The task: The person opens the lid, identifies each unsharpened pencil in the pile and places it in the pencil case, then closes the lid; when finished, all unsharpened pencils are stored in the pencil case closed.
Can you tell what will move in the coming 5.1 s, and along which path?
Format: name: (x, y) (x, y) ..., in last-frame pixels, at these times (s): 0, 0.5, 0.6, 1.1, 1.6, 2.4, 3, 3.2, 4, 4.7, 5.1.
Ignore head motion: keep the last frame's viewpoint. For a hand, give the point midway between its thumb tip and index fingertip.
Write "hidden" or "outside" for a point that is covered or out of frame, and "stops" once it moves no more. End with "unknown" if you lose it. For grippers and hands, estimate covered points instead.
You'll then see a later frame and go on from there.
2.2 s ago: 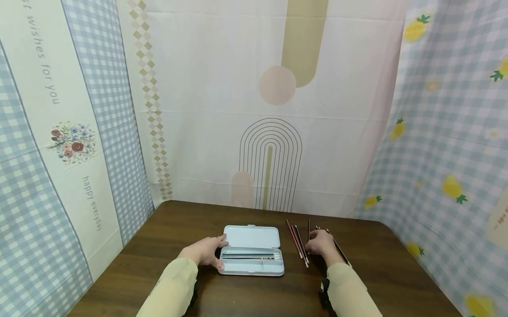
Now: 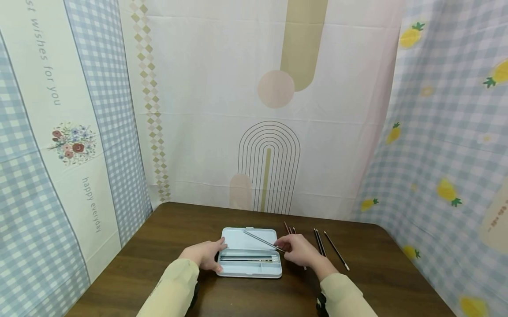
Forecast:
dark unsharpened pencil: (264, 242) (255, 249) (253, 249) (249, 251) (248, 254) stops
red unsharpened pencil: (291, 230) (291, 230) (291, 230) (291, 230) (291, 230) (291, 230) (291, 230) (291, 230) (291, 230) (291, 230) (288, 255)
right hand: (282, 250) (273, 253) (272, 253) (269, 253) (266, 253) (289, 241) (297, 248) stops

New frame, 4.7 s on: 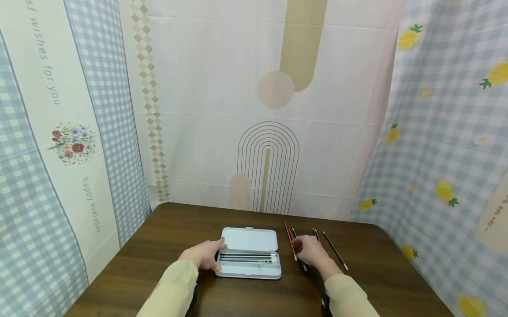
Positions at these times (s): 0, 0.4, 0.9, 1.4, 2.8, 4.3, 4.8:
red unsharpened pencil: (297, 248) (297, 247) (300, 245) (300, 246) (287, 236) (265, 245) (258, 248)
right hand: (297, 250) (298, 250) (300, 248) (300, 247) (293, 244) (280, 253) (271, 253)

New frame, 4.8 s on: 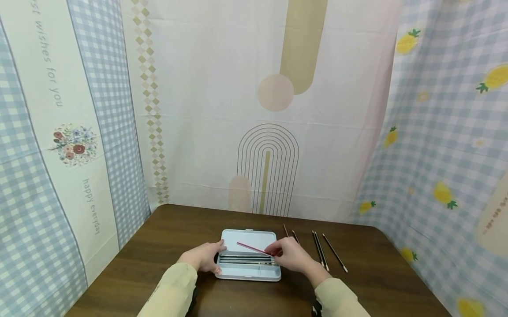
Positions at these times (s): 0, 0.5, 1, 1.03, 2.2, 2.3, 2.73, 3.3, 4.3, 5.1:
red unsharpened pencil: (258, 250) (253, 253) (248, 257) stops
right hand: (271, 255) (266, 257) (261, 259) (261, 259) (270, 249) (273, 248) (290, 247) (293, 250) stops

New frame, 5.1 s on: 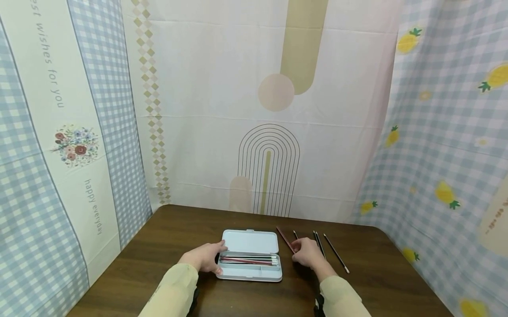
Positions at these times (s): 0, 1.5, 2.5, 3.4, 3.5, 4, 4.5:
red unsharpened pencil: (287, 243) (265, 240) (249, 257) stops
right hand: (295, 252) (283, 251) (270, 261) (279, 240) stops

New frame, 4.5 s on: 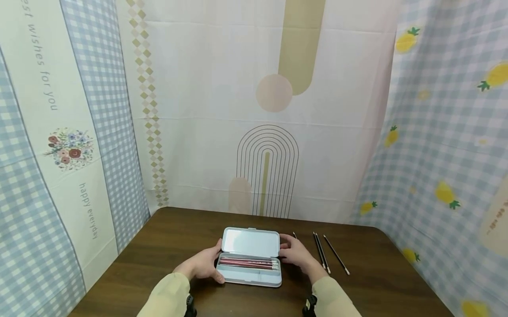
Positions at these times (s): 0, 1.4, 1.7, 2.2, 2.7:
light blue pencil case: (249, 257) (252, 257) (253, 260) (253, 266) (261, 268)
left hand: (225, 259) (242, 232) (243, 238) (244, 254) (254, 275)
right hand: (280, 245) (281, 243) (280, 246) (267, 251) (267, 274)

